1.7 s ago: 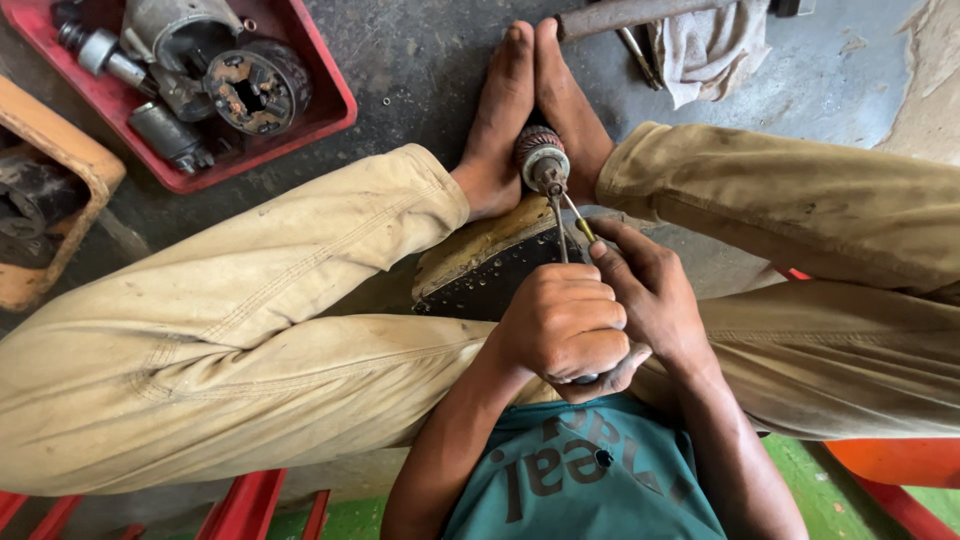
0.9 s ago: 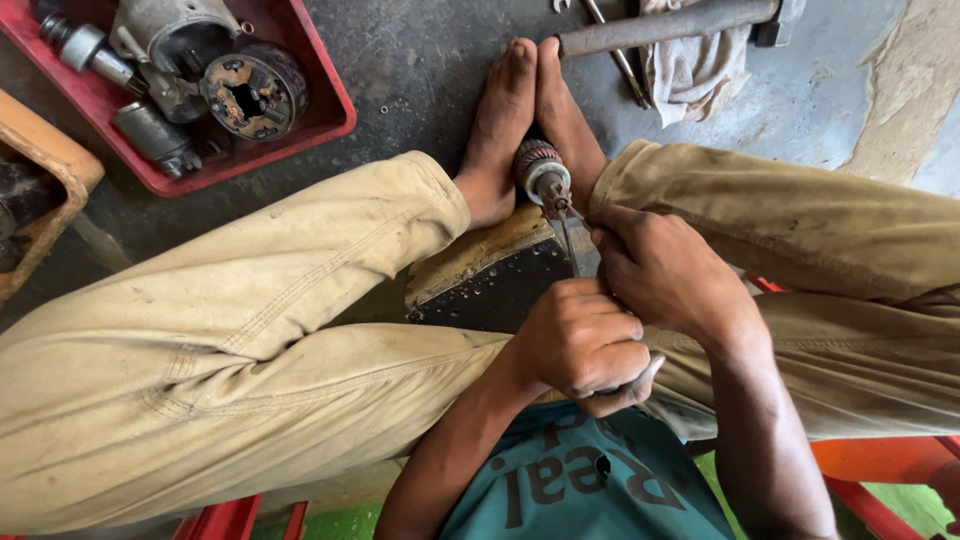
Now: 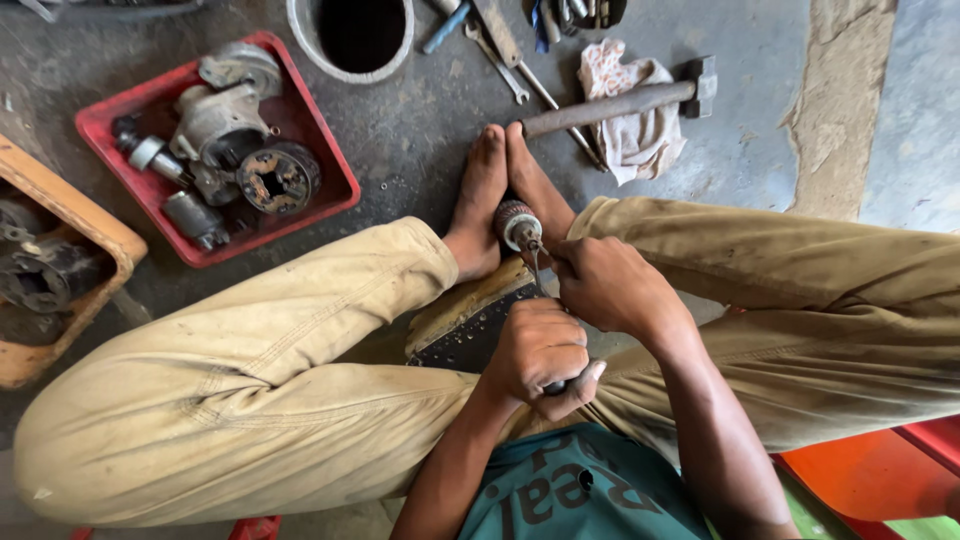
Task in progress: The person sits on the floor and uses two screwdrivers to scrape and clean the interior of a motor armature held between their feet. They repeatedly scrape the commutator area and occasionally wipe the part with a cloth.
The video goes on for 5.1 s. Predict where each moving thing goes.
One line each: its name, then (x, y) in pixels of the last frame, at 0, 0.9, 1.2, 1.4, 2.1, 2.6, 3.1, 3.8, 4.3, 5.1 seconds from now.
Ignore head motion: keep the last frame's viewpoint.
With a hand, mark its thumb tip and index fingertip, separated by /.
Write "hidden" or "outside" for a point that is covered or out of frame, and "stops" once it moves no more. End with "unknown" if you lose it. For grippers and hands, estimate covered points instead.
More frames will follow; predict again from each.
small yellow-handled screwdriver: (558, 262) (565, 270) (654, 145) (636, 136) hidden hidden hidden hidden hidden hidden
small yellow-handled screwdriver: hidden (601, 20) (601, 20) (601, 20) (546, 120) (523, 162) (571, 281) (561, 279) (559, 275) (550, 248)
left hand: (600, 371)/(556, 371) (603, 346)/(561, 356) (595, 352)/(552, 361) (600, 354)/(559, 362) (603, 351)/(572, 357) (600, 358)/(572, 359) (618, 380)/(579, 382) (611, 381)/(571, 384) (600, 381)/(561, 385) (590, 366)/(542, 371)
right hand: (561, 269)/(564, 270) (575, 281)/(563, 266) (646, 150)/(631, 154) (619, 122)/(620, 102) (531, 36)/(532, 41) (595, 134)/(605, 123) (588, 306)/(593, 280) (578, 301)/(577, 282) (574, 286)/(585, 295) (565, 275)/(562, 256)

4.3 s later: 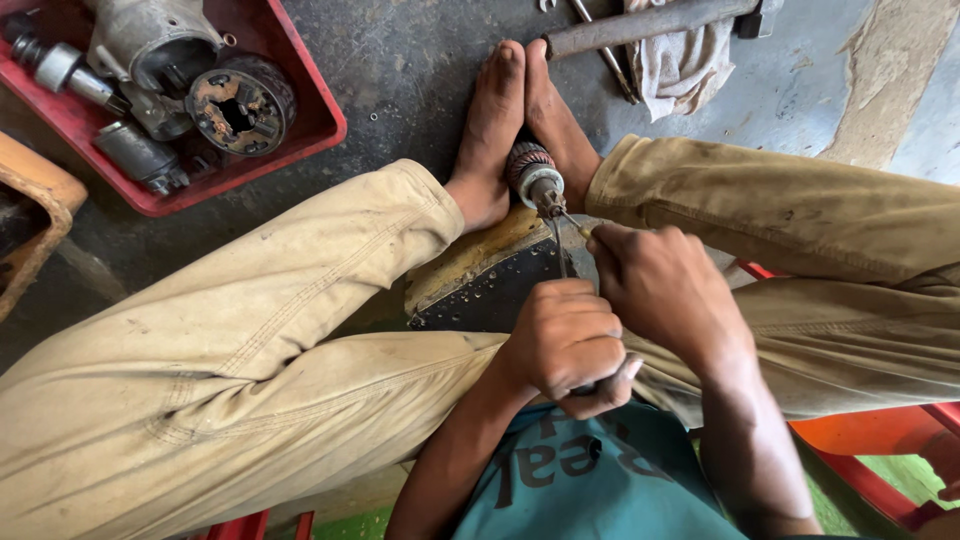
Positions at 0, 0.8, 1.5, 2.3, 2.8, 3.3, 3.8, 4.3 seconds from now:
long green-handled screwdriver: (567, 289) (555, 270) (550, 270) (566, 259) (582, 237) (591, 259) (582, 272) (587, 275)
small yellow-handled screwdriver: (591, 240) (580, 204) (578, 203) (634, 223) (620, 225) (606, 205) (591, 212) (593, 197)
left hand: (629, 359)/(585, 362) (624, 348)/(566, 352) (618, 350)/(564, 354) (637, 323)/(592, 342) (651, 288)/(609, 316) (675, 318)/(623, 340) (658, 339)/(611, 355) (666, 347)/(614, 356)
right hand: (595, 243)/(605, 252) (587, 231)/(583, 207) (591, 232)/(584, 211) (627, 251)/(636, 222) (613, 263)/(607, 215) (611, 237)/(603, 202) (599, 246)/(593, 212) (611, 234)/(595, 205)

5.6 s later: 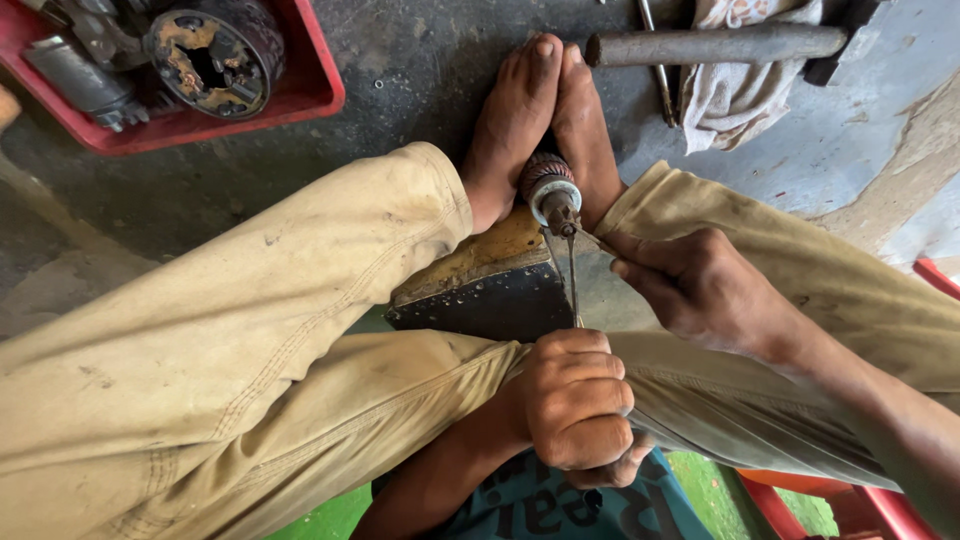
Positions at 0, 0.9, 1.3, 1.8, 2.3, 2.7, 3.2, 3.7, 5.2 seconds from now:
long green-handled screwdriver: (576, 326) (591, 330) (581, 339) (556, 346) (545, 359) (565, 349) (564, 345) (567, 345) (576, 340)
small yellow-handled screwdriver: (612, 251) (626, 251) (634, 274) (565, 206) (546, 214) (547, 215) (575, 221) (601, 301) (584, 281)
motor armature with copper windings: (550, 191) (550, 191) (550, 191) (548, 204) (535, 199) (537, 205) (550, 205) stops
left hand: (640, 430)/(585, 429) (657, 429)/(600, 431) (660, 438)/(598, 438) (603, 431)/(559, 430) (579, 422)/(538, 416) (618, 423)/(565, 422) (607, 430)/(559, 428) (612, 437)/(566, 431) (617, 445)/(590, 433)
right hand: (619, 273)/(605, 252) (642, 272)/(625, 242) (637, 291)/(612, 263) (552, 242)/(545, 188) (500, 240)/(525, 191) (508, 241)/(530, 194) (528, 244)/(549, 206) (599, 321)/(590, 286) (586, 289)/(569, 304)

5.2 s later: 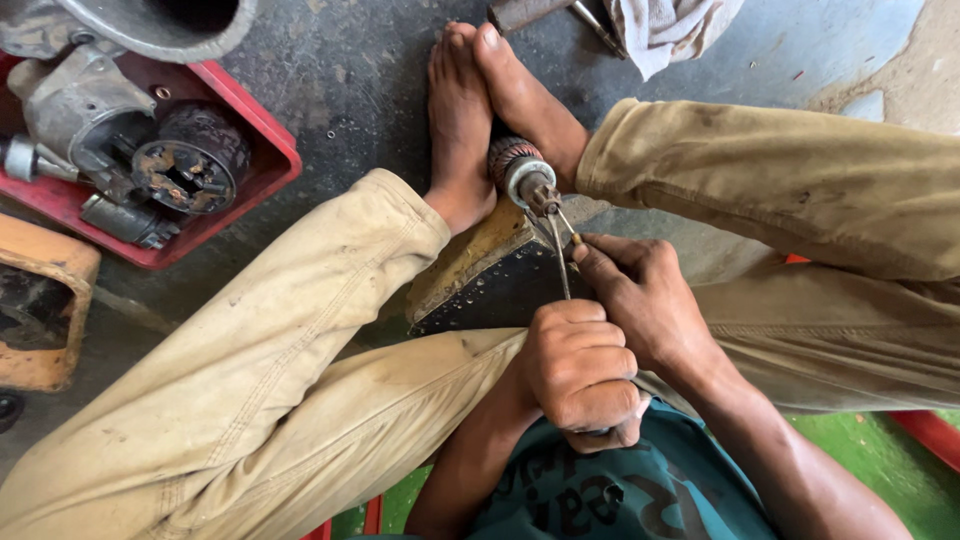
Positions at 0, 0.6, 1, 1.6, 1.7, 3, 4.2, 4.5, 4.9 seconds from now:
long green-handled screwdriver: (569, 303) (573, 305) (578, 306) (577, 305) (579, 304) (563, 298) (552, 303) (550, 309) (504, 304)
small yellow-handled screwdriver: (579, 241) (588, 242) (607, 245) (593, 233) (593, 229) (581, 238) (573, 234) (572, 243) (539, 243)
left hand: (639, 400)/(603, 393) (644, 389)/(607, 394) (659, 403)/(618, 393) (650, 408)/(620, 397) (651, 406)/(620, 396) (638, 387)/(590, 387) (620, 393)/(564, 399) (617, 395)/(566, 401) (567, 396)/(516, 404)
right hand: (580, 249)/(574, 269) (590, 257)/(583, 251) (610, 266)/(602, 231) (604, 262)/(585, 224) (606, 262)/(587, 225) (594, 312)/(585, 233) (580, 268)/(569, 230) (582, 289)/(574, 236) (557, 305)/(541, 239)

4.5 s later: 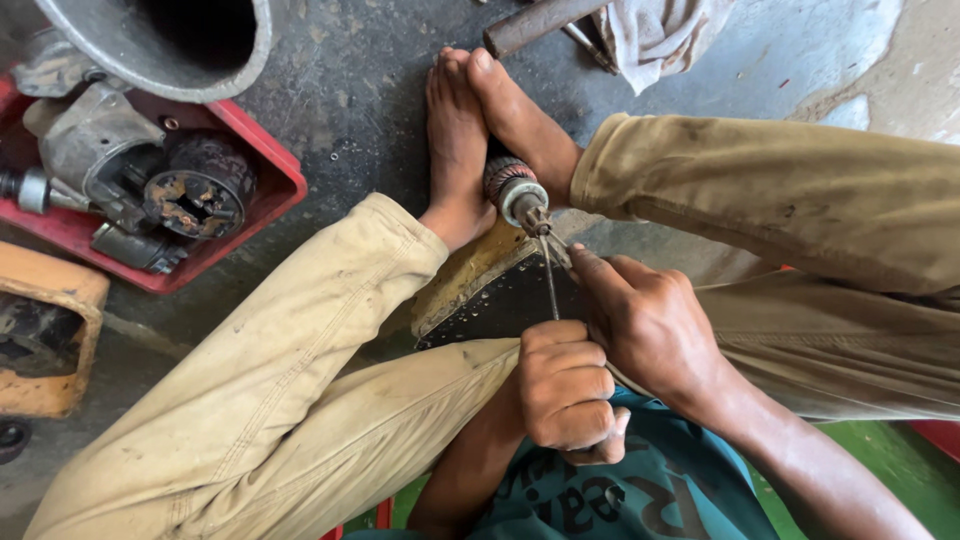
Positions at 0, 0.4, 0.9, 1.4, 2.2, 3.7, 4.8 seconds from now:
long green-handled screwdriver: (557, 321) (512, 318) (527, 322) (534, 336) (537, 309) (537, 325) (532, 329)
small yellow-handled screwdriver: (574, 255) (543, 256) (554, 275) (561, 273) (562, 263) (550, 255) (536, 247)
left hand: (625, 403)/(575, 411) (577, 406)/(527, 415) (587, 414)/(543, 417) (589, 408)/(574, 393) (560, 357)/(536, 303) (566, 372)/(563, 369) (555, 379)/(551, 375)
right hand: (587, 300)/(576, 248) (562, 315)/(545, 252) (553, 303)/(550, 256) (565, 291)/(559, 254) (562, 283)/(558, 247) (548, 279)/(546, 240) (542, 271)/(537, 240)

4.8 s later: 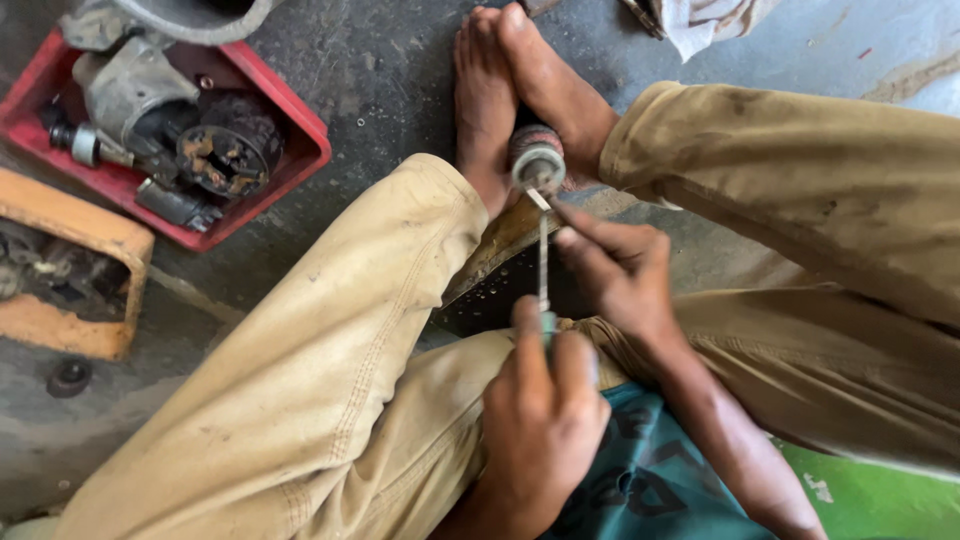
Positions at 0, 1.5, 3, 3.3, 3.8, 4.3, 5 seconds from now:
long green-handled screwdriver: (545, 305) (553, 312) (563, 311) (570, 308) (561, 309) (562, 307) (568, 300)
small yellow-handled screwdriver: (561, 224) (589, 263) (591, 236) (598, 235) (583, 238) stops
left hand: (565, 359)/(561, 354) (573, 350)/(574, 350) (592, 348)/(577, 363) (598, 358)/(583, 376) (585, 374)/(567, 386) (587, 369)/(570, 379) (599, 360)/(583, 376)
right hand: (565, 249)/(562, 216) (585, 279)/(590, 240) (600, 257)/(611, 251) (600, 260)/(603, 239) (577, 266)/(583, 230) (580, 269)/(581, 222) (591, 273)/(584, 219)

